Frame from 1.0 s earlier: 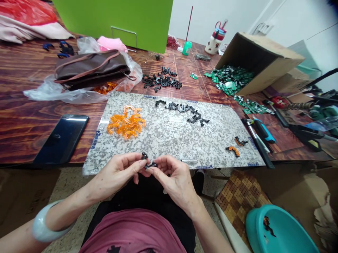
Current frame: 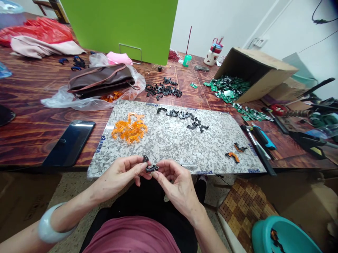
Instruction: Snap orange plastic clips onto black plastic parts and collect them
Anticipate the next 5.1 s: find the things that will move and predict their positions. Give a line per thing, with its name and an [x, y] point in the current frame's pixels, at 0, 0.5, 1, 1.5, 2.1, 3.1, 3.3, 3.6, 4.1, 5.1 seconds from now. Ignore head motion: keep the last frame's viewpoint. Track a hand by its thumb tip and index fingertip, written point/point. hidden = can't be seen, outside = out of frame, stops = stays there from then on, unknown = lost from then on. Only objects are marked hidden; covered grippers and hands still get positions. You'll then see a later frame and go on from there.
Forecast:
black plastic part: [150, 166] [151, 167] [153, 167] [161, 156] [159, 167] [157, 162] [157, 162] [158, 162] [160, 164] [160, 160]
left hand: [151, 166]/[150, 171] [152, 166]/[151, 172] [154, 162]/[155, 165] [160, 166]/[165, 168] [158, 174]/[158, 184] [154, 158]/[156, 173] [152, 157]/[156, 171] [156, 158]/[157, 173] [157, 161]/[149, 179] [158, 158]/[151, 174]
right hand: [152, 173]/[154, 169] [158, 174]/[153, 171] [158, 172]/[156, 175] [159, 169]/[155, 170] [159, 167]/[159, 170] [163, 160]/[158, 172] [162, 160]/[159, 172] [164, 159]/[159, 171] [156, 168]/[163, 177] [155, 163]/[162, 171]

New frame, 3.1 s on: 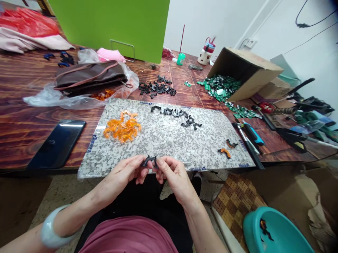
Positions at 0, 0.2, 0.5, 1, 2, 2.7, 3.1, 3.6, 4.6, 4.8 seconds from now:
black plastic part: [150, 160] [150, 160] [151, 160] [153, 162] [153, 158] [145, 161] [132, 150] [130, 147] [146, 154] [148, 153]
orange plastic clip: hidden hidden hidden hidden hidden hidden hidden [142, 127] [149, 156] [150, 155]
left hand: [147, 157]/[150, 171] [145, 155]/[150, 169] [149, 156]/[151, 171] [150, 159]/[142, 177] [151, 156]/[144, 173] [143, 160]/[136, 178] [126, 146]/[132, 159] [121, 143]/[129, 153] [145, 160]/[149, 161] [147, 160]/[151, 164]
right hand: [156, 158]/[151, 170] [155, 158]/[153, 170] [157, 156]/[152, 169] [150, 166]/[156, 174] [148, 161]/[155, 168] [145, 157]/[146, 168] [140, 126]/[140, 129] [140, 131]/[142, 129] [156, 156]/[152, 152] [156, 156]/[152, 152]

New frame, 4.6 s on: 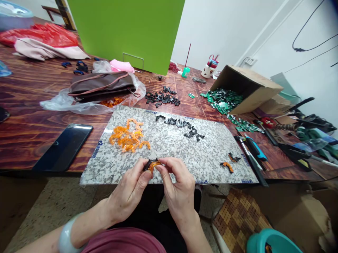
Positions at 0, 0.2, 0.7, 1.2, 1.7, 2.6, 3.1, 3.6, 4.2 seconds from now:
black plastic part: [151, 163] [153, 163] [152, 163] [153, 168] [155, 176] [155, 180] [154, 182] [153, 177] [153, 177]
orange plastic clip: [154, 166] [155, 165] [152, 166] [153, 171] [154, 179] [154, 183] [154, 185] [154, 180] [153, 181]
left hand: [150, 170]/[153, 171] [151, 170]/[155, 174] [149, 171]/[153, 175] [149, 173]/[154, 178] [149, 181]/[154, 186] [149, 186]/[154, 192] [150, 187]/[146, 198] [147, 182]/[149, 188] [151, 186]/[153, 183]
right hand: [161, 166]/[158, 162] [160, 166]/[157, 162] [160, 167]/[156, 166] [155, 175]/[155, 167] [155, 180]/[155, 179] [159, 184]/[155, 185] [158, 186]/[154, 188] [153, 188]/[155, 178] [161, 180]/[158, 179]

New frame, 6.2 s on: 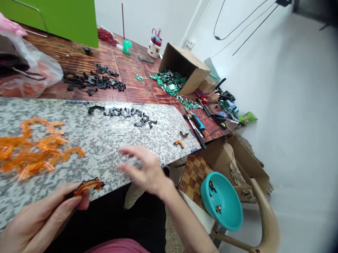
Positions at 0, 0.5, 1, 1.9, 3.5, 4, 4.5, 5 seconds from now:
black plastic part: hidden [71, 220] [59, 224] [47, 232] hidden [70, 216] stops
orange plastic clip: hidden [69, 221] [61, 223] [47, 233] hidden [71, 216] stops
small mallet with black grip: [195, 131] [195, 129] [182, 136] [70, 243] [147, 174] [125, 205] [111, 219] [104, 210]
right hand: [122, 157]/[122, 149] [190, 127]/[192, 127] [183, 137]/[183, 141] [100, 232]/[90, 240] [152, 176]/[148, 177] [135, 205]/[127, 209] [124, 219]/[112, 226] [117, 207]/[111, 214]

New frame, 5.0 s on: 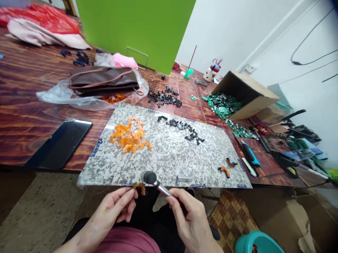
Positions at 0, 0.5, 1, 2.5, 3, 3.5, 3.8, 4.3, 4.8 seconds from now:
black plastic part: [139, 187] hidden hidden [163, 163] [221, 157] [220, 158] stops
orange plastic clip: [139, 187] hidden hidden [164, 164] [220, 157] [220, 158] stops
small mallet with black grip: [168, 194] [238, 153] [246, 159] [246, 166] stops
black plastic part: [200, 141] [200, 141] [200, 141] [200, 141] [200, 141] [200, 141] [199, 140] [192, 148] [189, 152]
right hand: [172, 198]/[166, 201] [236, 151]/[234, 153] [244, 152]/[244, 153] [164, 165]/[164, 161] [223, 157]/[220, 155] [208, 143]/[206, 140] [204, 142]/[202, 142] [197, 153]/[196, 155] [196, 155]/[192, 160]

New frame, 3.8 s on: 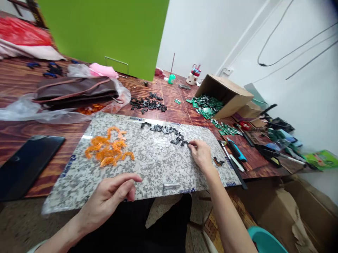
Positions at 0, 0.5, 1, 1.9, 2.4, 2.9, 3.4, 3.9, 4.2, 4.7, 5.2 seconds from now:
black plastic part: [185, 143] [177, 152] [173, 158] [134, 173] [132, 171] [132, 168] [132, 171] [134, 172] [134, 173] stops
thin metal pin: hidden hidden hidden hidden hidden hidden [128, 176] [129, 177] [129, 181] stops
left hand: [132, 182]/[141, 182] [132, 181]/[142, 184] [131, 182]/[141, 183] [130, 175]/[139, 175] [129, 172]/[137, 173] [126, 169]/[137, 168] [127, 173]/[132, 186] [127, 175]/[131, 190] [129, 176]/[132, 190] [129, 175]/[135, 183] [129, 175]/[135, 183]
right hand: [189, 144]/[187, 145] [182, 157]/[181, 160] [178, 160]/[176, 165] [164, 148]/[162, 148] [158, 152]/[158, 152] [156, 157]/[152, 159] [133, 180]/[128, 186] [132, 180]/[129, 189] [131, 181]/[129, 191] [129, 187]/[128, 187] [134, 185]/[131, 186]

